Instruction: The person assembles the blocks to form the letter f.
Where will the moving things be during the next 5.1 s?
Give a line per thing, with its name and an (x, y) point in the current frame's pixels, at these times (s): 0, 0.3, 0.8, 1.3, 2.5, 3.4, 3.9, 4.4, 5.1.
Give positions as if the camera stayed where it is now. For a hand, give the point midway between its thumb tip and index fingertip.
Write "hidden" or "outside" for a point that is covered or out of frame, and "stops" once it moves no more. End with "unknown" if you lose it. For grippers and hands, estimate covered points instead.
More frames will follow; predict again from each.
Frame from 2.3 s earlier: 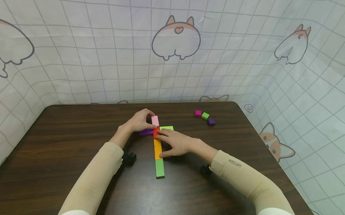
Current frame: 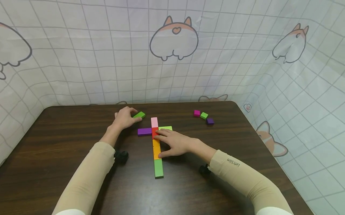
grass green rectangular block: (139, 115) (139, 116) (140, 115) (144, 111) (156, 108) (159, 110) stops
left hand: (140, 115) (140, 116) (141, 115) (145, 112) (156, 109) (159, 111) (158, 112) (154, 112) (148, 121)

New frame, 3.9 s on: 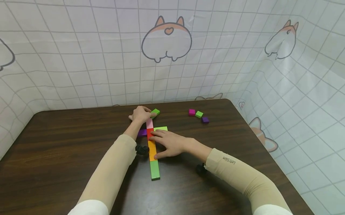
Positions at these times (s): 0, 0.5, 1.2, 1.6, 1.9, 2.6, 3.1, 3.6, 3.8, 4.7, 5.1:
left hand: (153, 113) (149, 114) (143, 124) (142, 127) (141, 128) (148, 137) (153, 147) (154, 148) unknown

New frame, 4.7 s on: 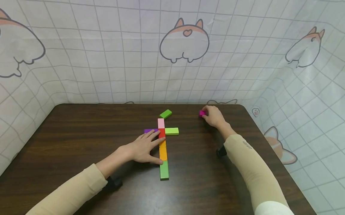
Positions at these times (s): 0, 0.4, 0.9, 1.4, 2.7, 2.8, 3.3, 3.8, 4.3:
small magenta cube: (202, 113) (197, 112) (190, 111) (183, 112) (175, 108) stops
right hand: (201, 113) (196, 111) (189, 111) (183, 112) (174, 107) (174, 107) (174, 108) (175, 109) (185, 109)

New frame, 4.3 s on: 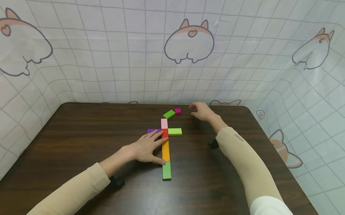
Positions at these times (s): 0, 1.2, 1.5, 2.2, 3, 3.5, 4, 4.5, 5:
small green cube: hidden (215, 119) (214, 120) (214, 120) (204, 114) (196, 111) (191, 110) (186, 109) (184, 109)
right hand: (189, 110) (211, 117) (212, 119) (213, 119) (202, 114) (195, 111) (190, 109) (185, 109) (183, 110)

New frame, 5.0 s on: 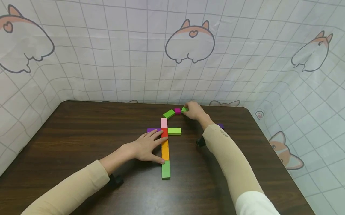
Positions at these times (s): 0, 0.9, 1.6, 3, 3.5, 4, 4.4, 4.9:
small dark purple cube: (221, 127) (221, 127) (221, 127) hidden (220, 124) (220, 126) (219, 124) (214, 121)
right hand: (183, 110) (182, 111) (187, 112) (216, 121) (217, 124) (218, 125) (217, 123) (212, 120)

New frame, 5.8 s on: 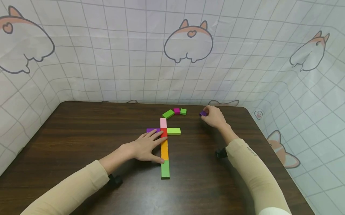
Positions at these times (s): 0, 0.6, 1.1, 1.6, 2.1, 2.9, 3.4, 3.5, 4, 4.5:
small dark purple cube: (203, 113) (195, 112) (192, 112) stops
right hand: (201, 113) (194, 112) (190, 112) (188, 112) (188, 113) (189, 114) (193, 116) (194, 117) (201, 117) unknown

